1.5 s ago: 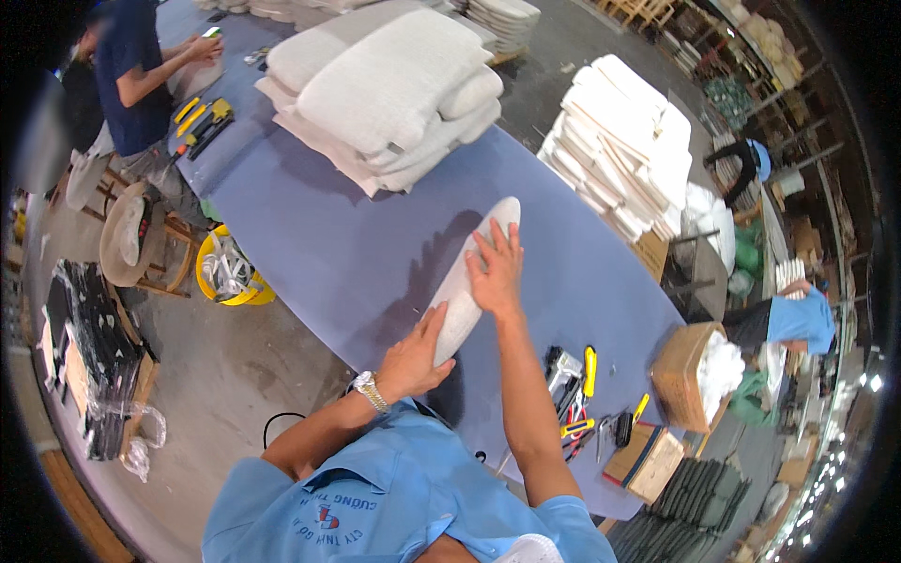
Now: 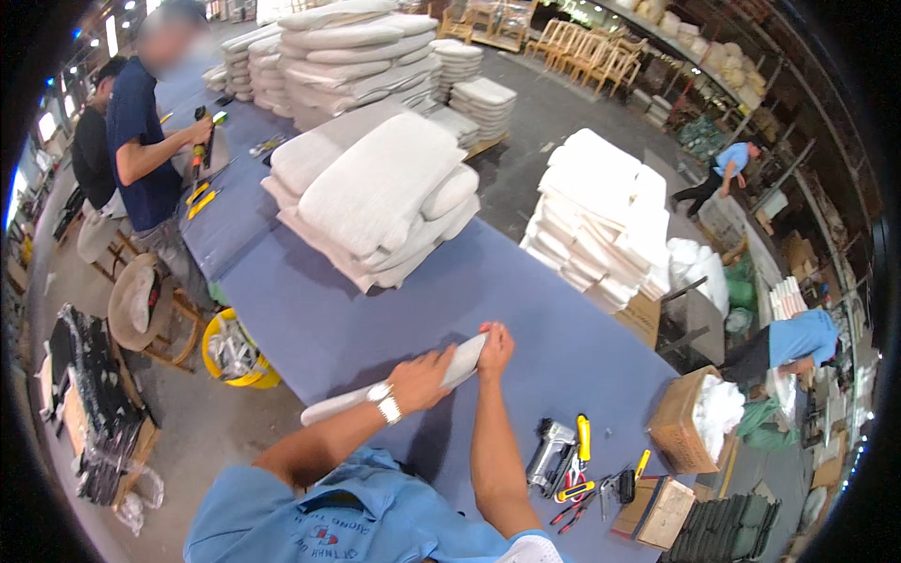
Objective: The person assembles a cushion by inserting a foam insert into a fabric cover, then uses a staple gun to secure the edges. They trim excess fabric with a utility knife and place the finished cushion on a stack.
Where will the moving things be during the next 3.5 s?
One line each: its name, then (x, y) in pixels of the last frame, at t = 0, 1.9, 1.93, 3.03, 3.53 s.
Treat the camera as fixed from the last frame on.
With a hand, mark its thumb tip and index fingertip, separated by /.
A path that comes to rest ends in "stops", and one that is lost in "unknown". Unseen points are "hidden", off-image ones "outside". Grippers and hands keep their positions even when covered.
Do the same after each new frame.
light gray fabric-covered cushion: (398, 384) (388, 404) (386, 405) (385, 407) (403, 396)
left hand: (449, 391)/(452, 346) (373, 380)/(381, 352) (373, 384)/(382, 357) (365, 411)/(375, 388) (381, 396)/(387, 380)
right hand: (496, 324)/(483, 332) (497, 492)/(495, 483) (500, 485)/(497, 477) (512, 419)/(499, 402) (525, 410)/(510, 393)

